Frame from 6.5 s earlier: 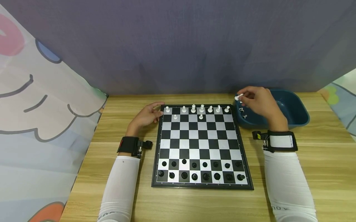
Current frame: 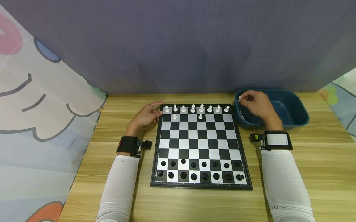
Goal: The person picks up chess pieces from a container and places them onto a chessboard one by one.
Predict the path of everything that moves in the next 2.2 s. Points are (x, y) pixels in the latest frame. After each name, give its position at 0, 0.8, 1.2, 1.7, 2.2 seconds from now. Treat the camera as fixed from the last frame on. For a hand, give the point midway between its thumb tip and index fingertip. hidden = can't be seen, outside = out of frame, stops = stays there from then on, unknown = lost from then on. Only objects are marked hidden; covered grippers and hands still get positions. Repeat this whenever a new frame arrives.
white chess pawn: (240, 97) (239, 97) (236, 99) (228, 105) (224, 110)
right hand: (242, 99) (242, 95) (238, 98) (230, 104) (227, 108)

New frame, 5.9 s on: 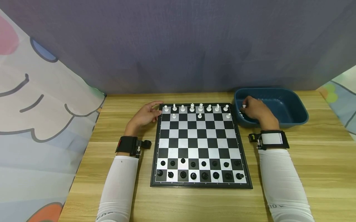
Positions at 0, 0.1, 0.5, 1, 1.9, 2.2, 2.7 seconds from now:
white chess pawn: (244, 106) (244, 107) (244, 105) (244, 101) (235, 103) (225, 104) (204, 107)
right hand: (246, 106) (246, 107) (247, 104) (248, 101) (235, 99) (227, 101) (206, 106)

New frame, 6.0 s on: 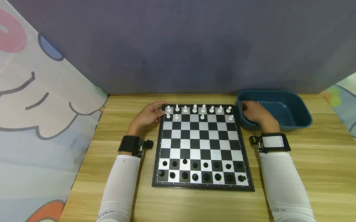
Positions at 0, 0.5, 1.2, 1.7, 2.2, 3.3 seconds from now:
white chess pawn: hidden hidden (247, 98) (244, 95) (226, 107) (220, 117)
right hand: (245, 110) (245, 108) (249, 97) (246, 96) (229, 107) (222, 118)

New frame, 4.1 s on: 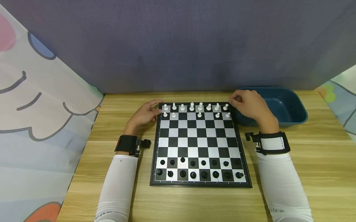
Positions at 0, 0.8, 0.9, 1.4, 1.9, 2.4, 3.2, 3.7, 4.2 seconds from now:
white chess pawn: hidden hidden hidden hidden hidden hidden (242, 107) (240, 97) (234, 97)
right hand: (232, 101) (242, 111) (243, 111) (243, 111) (242, 112) (243, 111) (246, 105) (245, 96) (238, 95)

